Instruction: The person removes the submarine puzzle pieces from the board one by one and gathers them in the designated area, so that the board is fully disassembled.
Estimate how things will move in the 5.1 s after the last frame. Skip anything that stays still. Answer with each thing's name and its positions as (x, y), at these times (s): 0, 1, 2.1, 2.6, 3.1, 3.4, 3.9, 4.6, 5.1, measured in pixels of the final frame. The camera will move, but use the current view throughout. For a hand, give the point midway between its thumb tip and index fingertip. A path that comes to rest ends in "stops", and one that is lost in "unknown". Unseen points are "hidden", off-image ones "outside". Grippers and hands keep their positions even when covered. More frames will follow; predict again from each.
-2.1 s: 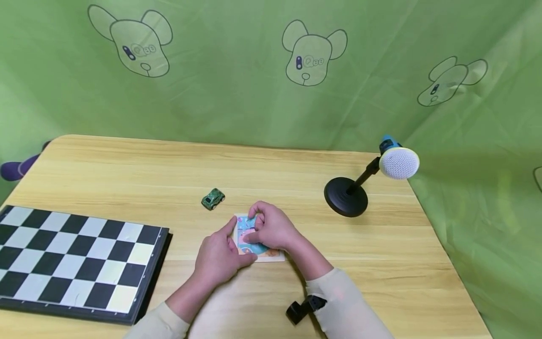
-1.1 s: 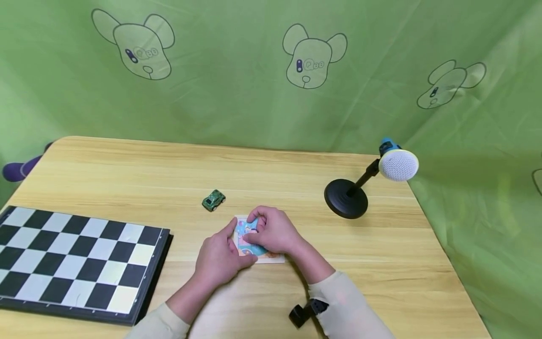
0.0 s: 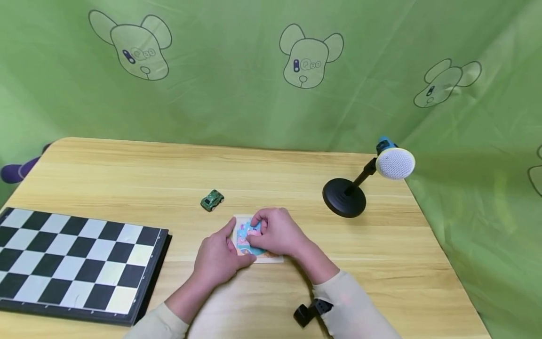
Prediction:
blue corner puzzle piece with pink spot: (253, 229) (278, 228) (292, 222) stops
right hand: (263, 232) (295, 229) (310, 222) (297, 220) (273, 227) (262, 230) (262, 231) (263, 230) (269, 225)

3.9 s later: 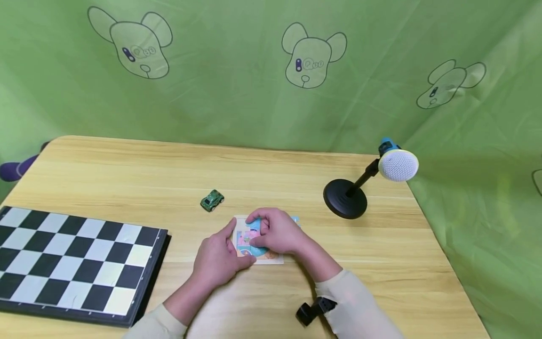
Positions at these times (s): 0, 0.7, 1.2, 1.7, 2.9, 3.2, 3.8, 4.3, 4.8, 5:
blue edge puzzle piece: (255, 225) (254, 224) (258, 224) (259, 225) (297, 222) (307, 222) (315, 222) stops
right hand: (263, 232) (263, 231) (270, 226) (272, 228) (313, 224) (323, 223) (329, 223) (328, 222) (322, 223) (311, 225)

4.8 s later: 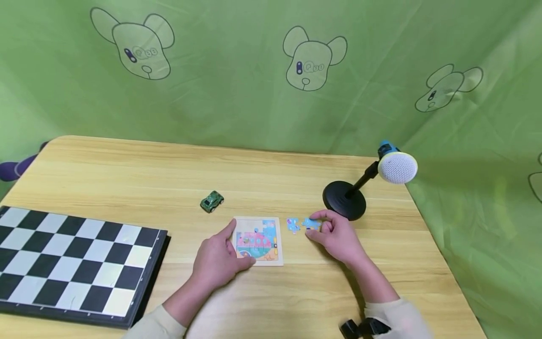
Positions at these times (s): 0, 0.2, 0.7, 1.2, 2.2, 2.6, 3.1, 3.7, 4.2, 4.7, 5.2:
blue corner puzzle piece with pale spot: (269, 226) (269, 226) (269, 226) (269, 230) (266, 228) (265, 228) (266, 231) (270, 234) (283, 237) (314, 235) (329, 231)
right hand: (321, 225) (311, 226) (282, 234) (277, 236) (279, 231) (279, 231) (280, 234) (281, 236) (295, 239) (325, 238) (341, 232)

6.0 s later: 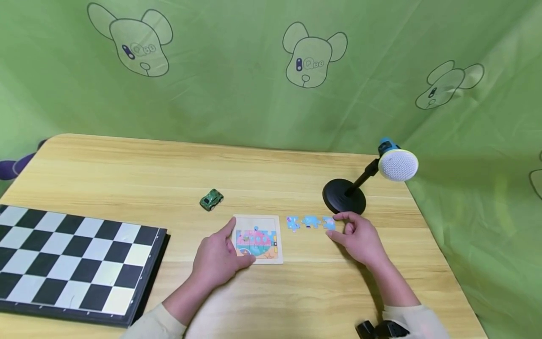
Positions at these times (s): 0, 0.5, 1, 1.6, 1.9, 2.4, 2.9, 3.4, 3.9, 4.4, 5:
pink submarine nose puzzle piece: (244, 237) (244, 237) (244, 237) (244, 237) (244, 237) (244, 237) (244, 237) (246, 239) (245, 237) (245, 237) (270, 237)
right hand: (343, 224) (343, 223) (325, 226) (288, 227) (274, 229) (264, 234) (262, 237) (264, 237) (265, 237) (261, 237) (286, 237)

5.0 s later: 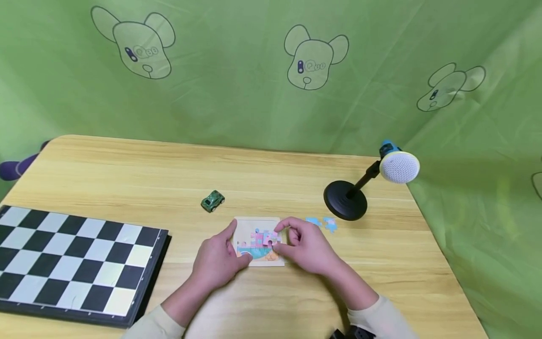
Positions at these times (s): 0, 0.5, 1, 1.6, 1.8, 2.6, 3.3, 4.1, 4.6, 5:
pink submarine nose puzzle piece: (271, 238) (290, 239) (296, 241) (294, 241) (294, 241) hidden hidden hidden hidden hidden
pink submarine body puzzle piece: (257, 238) (257, 238) (257, 238) (257, 238) (257, 238) (257, 238) (259, 238) (257, 238) (258, 242) (269, 237)
right hand: (287, 239) (306, 240) (312, 242) (308, 241) (293, 241) (271, 239) (272, 238) (269, 239) (270, 244) (280, 239)

